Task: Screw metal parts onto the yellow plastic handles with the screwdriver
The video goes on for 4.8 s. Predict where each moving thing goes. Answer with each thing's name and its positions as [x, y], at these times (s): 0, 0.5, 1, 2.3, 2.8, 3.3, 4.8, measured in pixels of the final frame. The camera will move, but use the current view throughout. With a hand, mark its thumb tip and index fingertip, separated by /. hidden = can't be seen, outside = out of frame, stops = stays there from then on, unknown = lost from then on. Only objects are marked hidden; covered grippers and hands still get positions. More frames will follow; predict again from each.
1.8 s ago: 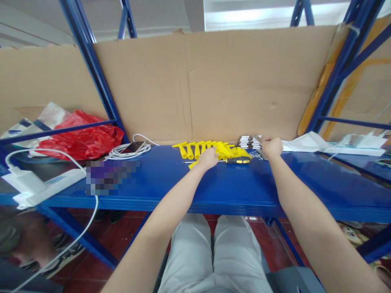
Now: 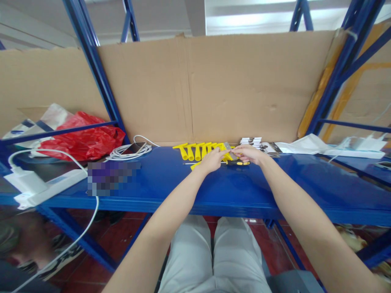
small yellow plastic clamp plate: hidden hidden [241, 153] [246, 134] [257, 138] [252, 135] [229, 152]
right hand: [227, 151]/[236, 152] [249, 150]/[246, 148] [244, 157]/[244, 157] [251, 135]/[251, 131] [253, 138]/[262, 131] [248, 137]/[251, 136] [226, 148]/[232, 150]

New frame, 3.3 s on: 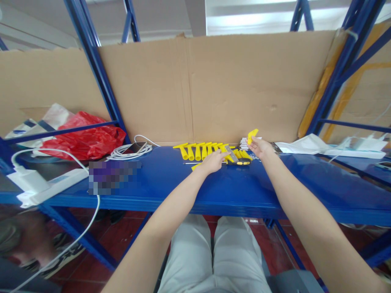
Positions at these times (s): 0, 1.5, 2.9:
small yellow plastic clamp plate: [252, 135] [229, 152] [230, 151]
right hand: [248, 137]/[251, 136] [226, 148]/[232, 150] [227, 149]/[232, 150]

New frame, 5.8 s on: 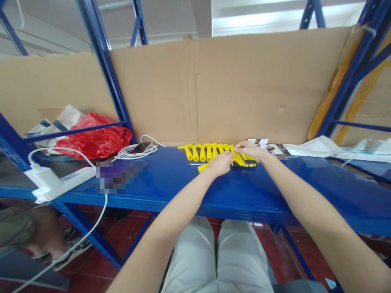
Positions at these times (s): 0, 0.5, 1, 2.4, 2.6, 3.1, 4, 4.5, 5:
small yellow plastic clamp plate: [238, 158] [238, 158] [237, 155] [214, 140] [215, 144] [216, 146] [222, 148] stops
left hand: [230, 160]/[234, 156] [230, 161]/[234, 157] [228, 159]/[233, 154] [219, 148]/[216, 146] [220, 151]/[218, 149] [222, 153]/[220, 151] [226, 154]/[226, 152] stops
right hand: [233, 150]/[235, 152] [235, 151]/[235, 152] [233, 149]/[234, 149] [264, 162]/[267, 158] [267, 164]/[268, 161] [266, 164]/[266, 162] [227, 152]/[232, 150] stops

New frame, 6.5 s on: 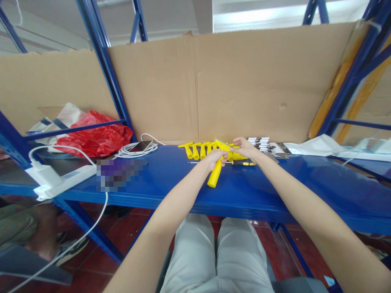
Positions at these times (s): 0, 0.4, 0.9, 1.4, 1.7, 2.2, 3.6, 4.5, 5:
small yellow plastic clamp plate: [224, 146] [220, 143] [218, 146] [215, 147] [212, 146] [212, 146] [214, 149] [213, 148] [212, 147]
black and yellow screwdriver: [235, 163] [235, 163] [235, 163] [236, 163] [239, 157] [262, 137] [276, 132] [270, 129] [267, 128]
left hand: [229, 154]/[228, 151] [226, 151]/[225, 148] [223, 153]/[222, 149] [220, 153]/[218, 149] [219, 151]/[217, 148] [218, 151]/[217, 148] [222, 155]/[219, 151] [219, 155]/[217, 151] [219, 155]/[217, 150]
right hand: [228, 150]/[231, 142] [225, 146]/[228, 143] [249, 166]/[247, 158] [246, 168]/[246, 162] [248, 159]/[249, 153] [278, 120]/[280, 127] [305, 120]/[299, 123] [291, 113]/[288, 118] [293, 114]/[293, 121]

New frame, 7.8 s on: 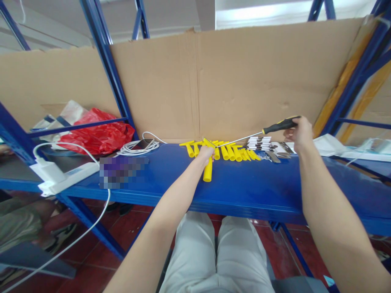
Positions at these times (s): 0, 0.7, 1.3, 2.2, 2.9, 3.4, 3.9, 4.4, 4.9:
right hand: [289, 113]/[294, 120] [290, 107]/[284, 119] [294, 115]/[290, 121] [298, 113]/[297, 127] [294, 112]/[293, 126] [294, 116]/[294, 126] [291, 117]/[293, 127] [293, 121]/[296, 130] [288, 116]/[293, 129]

